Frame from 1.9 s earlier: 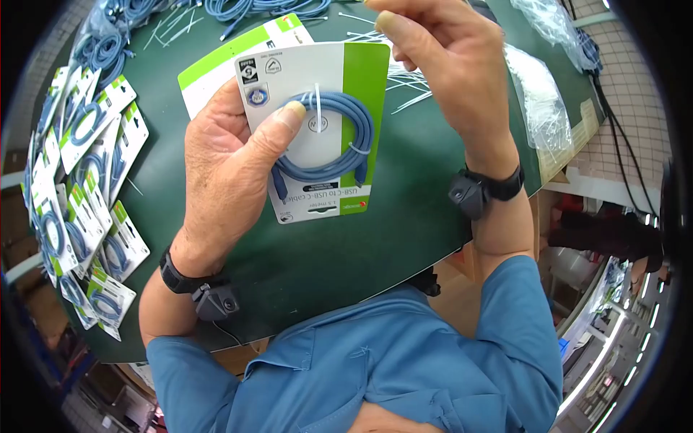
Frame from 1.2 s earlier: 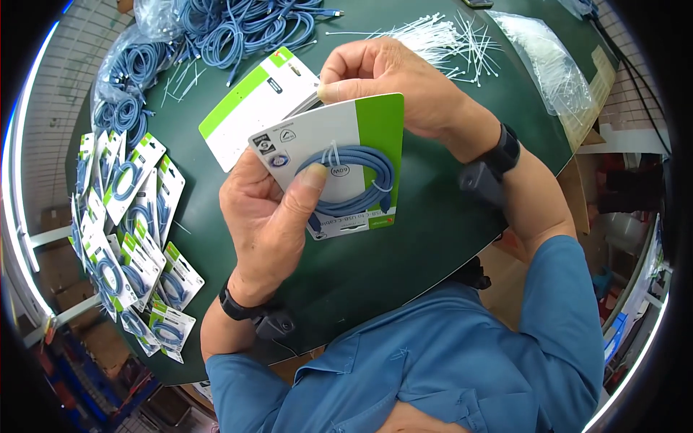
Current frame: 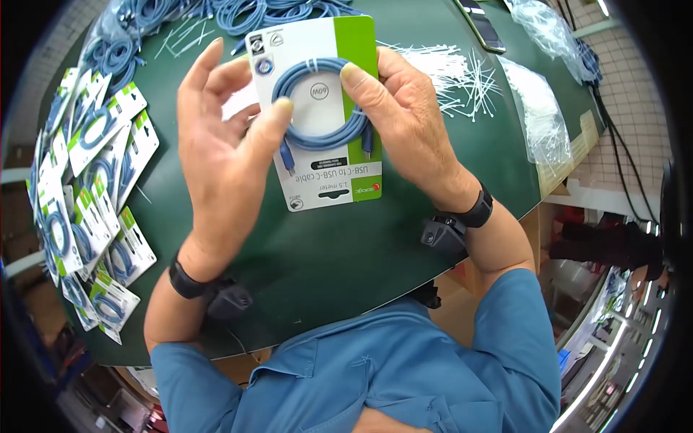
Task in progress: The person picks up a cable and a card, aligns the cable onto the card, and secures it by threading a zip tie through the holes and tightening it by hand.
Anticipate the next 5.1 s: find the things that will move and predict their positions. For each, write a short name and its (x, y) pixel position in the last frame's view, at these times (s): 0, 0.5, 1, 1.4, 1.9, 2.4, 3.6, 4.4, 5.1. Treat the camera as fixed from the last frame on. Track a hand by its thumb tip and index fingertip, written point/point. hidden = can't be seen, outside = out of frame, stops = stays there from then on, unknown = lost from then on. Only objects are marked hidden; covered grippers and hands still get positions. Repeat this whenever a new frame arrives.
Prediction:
retail card with tied blue cable: (318, 114) (333, 106) (340, 93) (315, 114) (183, 121) (29, 171) hidden hidden hidden
coiled blue USB cable: hidden (244, 12) (244, 12) (244, 12) (244, 12) (244, 12) (260, 51) (287, 106) (280, 45)
left hand: (281, 95)/(251, 53) (327, 150)/(347, 130) (328, 158)/(330, 150) (330, 146)/(323, 113) (225, 184)/(246, 174) (135, 120)/(147, 103) (253, 86)/(247, 62) (284, 154)/(306, 123) (247, 65)/(284, 49)
right hand: (338, 76)/(330, 75) (335, 86)/(328, 77) (353, 70)/(347, 68) (402, 68)/(375, 50) (383, 75)/(347, 55) (355, 118)/(333, 114) (334, 80)/(318, 116) (347, 84)/(321, 140) (292, 174)/(287, 187)

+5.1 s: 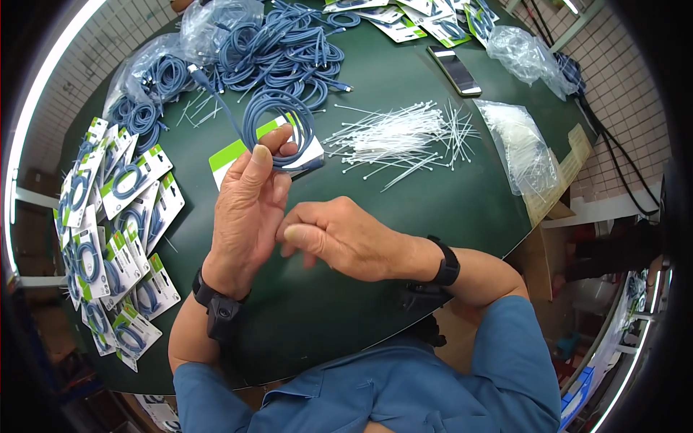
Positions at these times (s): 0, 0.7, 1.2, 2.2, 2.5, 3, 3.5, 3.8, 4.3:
coiled blue USB cable: (277, 129) (298, 155) (297, 161) (302, 159) (295, 165) (296, 207) (302, 227) (298, 232) (269, 227)
left hand: (253, 148)/(281, 132) (266, 153)/(283, 151) (258, 146)/(287, 132) (260, 144)/(282, 127) (258, 144)/(285, 132) (307, 201)/(304, 170) (310, 226)/(314, 207) (298, 224)/(307, 206) (254, 213)/(262, 188)
right hand: (289, 231)/(289, 241) (317, 161)/(307, 157) (331, 144)/(314, 123) (341, 140)/(321, 120) (329, 141)/(308, 127) (302, 195)/(318, 214) (310, 232)/(332, 248) (306, 253)/(324, 267) (282, 264)/(282, 272)

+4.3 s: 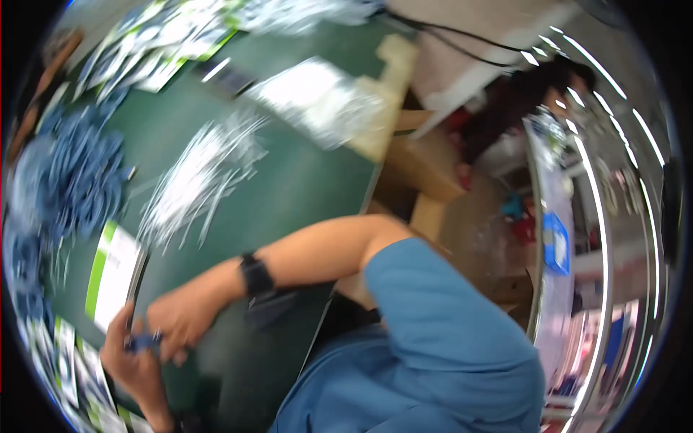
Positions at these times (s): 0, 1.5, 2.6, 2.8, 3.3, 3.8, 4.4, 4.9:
coiled blue USB cable: (142, 341) (122, 250) (102, 296) (116, 292) (145, 320) (138, 318) (120, 275) (116, 214)
left hand: (137, 330)/(127, 306) (154, 285)/(100, 258) (137, 313)/(126, 307) (155, 320)/(146, 309) (174, 356)/(165, 340) (172, 356)/(165, 339) (149, 320)/(133, 301) (138, 300)/(96, 254)
right hand: (175, 361)/(184, 364) (106, 276)/(130, 280) (128, 285)/(114, 262) (161, 305)/(134, 298) (195, 329)/(164, 326) (184, 323)/(156, 329) (161, 295)/(135, 293) (144, 234)/(129, 223)

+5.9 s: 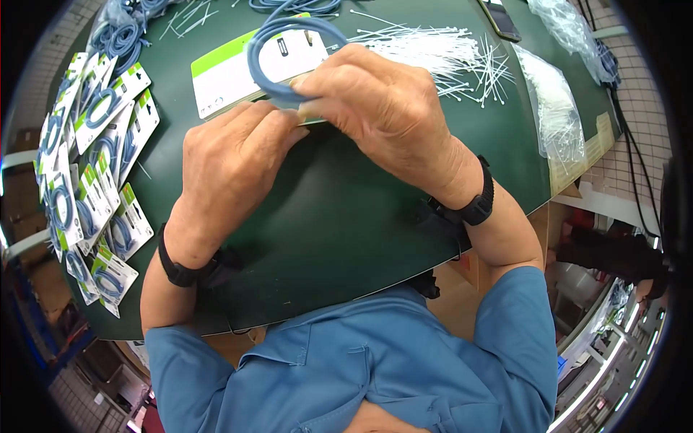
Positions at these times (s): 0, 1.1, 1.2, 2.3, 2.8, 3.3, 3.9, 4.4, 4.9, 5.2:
coiled blue USB cable: (297, 60) (277, 91) (280, 89) (276, 113) (288, 122) (285, 125) (284, 126) (255, 110) (222, 91) (224, 89)
white and green backing card: (292, 114) (277, 124) (288, 106) (279, 134) (290, 142) (291, 144) (291, 141) (275, 116) (252, 97) (254, 95)
left hand: (291, 132)/(288, 121) (270, 155)/(286, 128) (291, 140)/(304, 109) (267, 107)/(276, 107) (269, 100)/(288, 108) (267, 102)/(288, 112) (274, 108)/(285, 105) (238, 103)/(252, 96) (207, 88)/(220, 85) (211, 90)/(221, 85)
right hand: (312, 111)/(303, 87) (317, 147)/(296, 117) (323, 138)/(304, 111) (308, 157)/(284, 134) (314, 156)/(293, 138) (304, 156)/(290, 138) (308, 164)/(296, 140) (330, 106)/(323, 82) (400, 87)/(406, 82) (371, 83)/(381, 77)

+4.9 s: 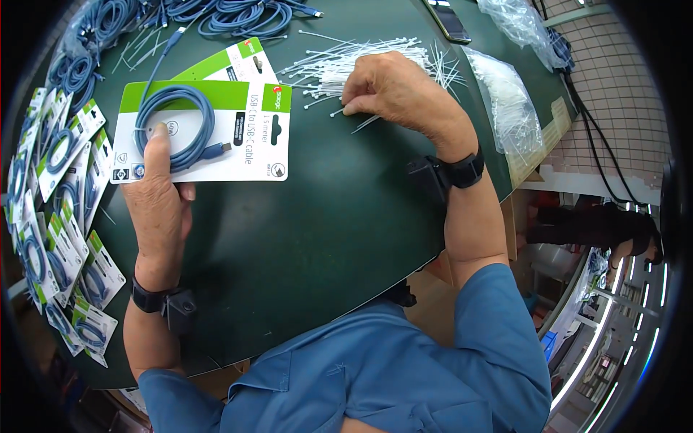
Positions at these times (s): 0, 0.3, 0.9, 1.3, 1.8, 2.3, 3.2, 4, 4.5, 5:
coiled blue USB cable: (174, 128) (176, 126) (250, 202) (309, 237) (419, 329) (433, 346) (434, 342) (434, 308) (186, 27) (222, 22)
white and green backing card: (204, 131) (206, 129) (258, 192) (286, 228) (322, 275) (330, 295) (333, 293) (317, 274) (222, 20) (248, 18)
white zip tie: hidden hidden (330, 55) (322, 69) (320, 111) (318, 218) (292, 222) (241, 152) (218, 117) (246, 112)
left hand: (159, 127)/(172, 122) (163, 128)/(172, 122) (230, 206)/(227, 185) (273, 237)/(271, 211) (285, 272)/(298, 250) (283, 290)/(307, 288) (287, 291)/(310, 280) (286, 256)/(298, 229) (170, 34)/(176, 23) (200, 30)/(198, 24)
right hand: (351, 105)/(356, 98) (321, 104)/(330, 97) (328, 58)/(331, 59) (327, 62)/(329, 59) (330, 106)/(332, 88) (340, 206)/(341, 177) (310, 212)/(304, 175) (306, 180)/(302, 152) (271, 107)/(244, 103) (256, 98)/(242, 88)

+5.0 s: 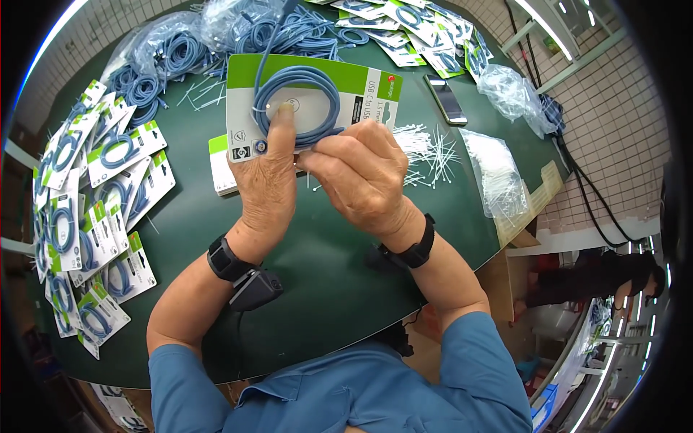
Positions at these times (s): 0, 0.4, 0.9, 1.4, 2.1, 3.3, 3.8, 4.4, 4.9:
coiled blue USB cable: (297, 106) (305, 113) (312, 117) (320, 118) (320, 117) (312, 108) (310, 110) (315, 116) (315, 117)
white and green backing card: (314, 108) (318, 116) (318, 121) (322, 121) (318, 120) (315, 112) (313, 114) (320, 119) (320, 122)
white zip tie: (307, 173) (323, 195) (323, 187) (318, 175) (322, 180) (312, 205) (312, 209) (313, 212) (320, 205)
left hand: (285, 109)/(277, 101) (293, 115)/(287, 105) (300, 125)/(286, 103) (306, 124)/(298, 104) (304, 125)/(298, 110) (296, 118)/(302, 116) (297, 124)/(297, 115) (301, 121)/(292, 105) (299, 124)/(297, 118)
right hand: (313, 165)/(310, 157) (318, 171)/(319, 165) (322, 165)/(325, 160) (325, 161)/(327, 156) (325, 163)/(330, 158) (308, 204)/(319, 195) (310, 204)/(319, 197) (305, 199)/(314, 193) (311, 189)/(322, 185)

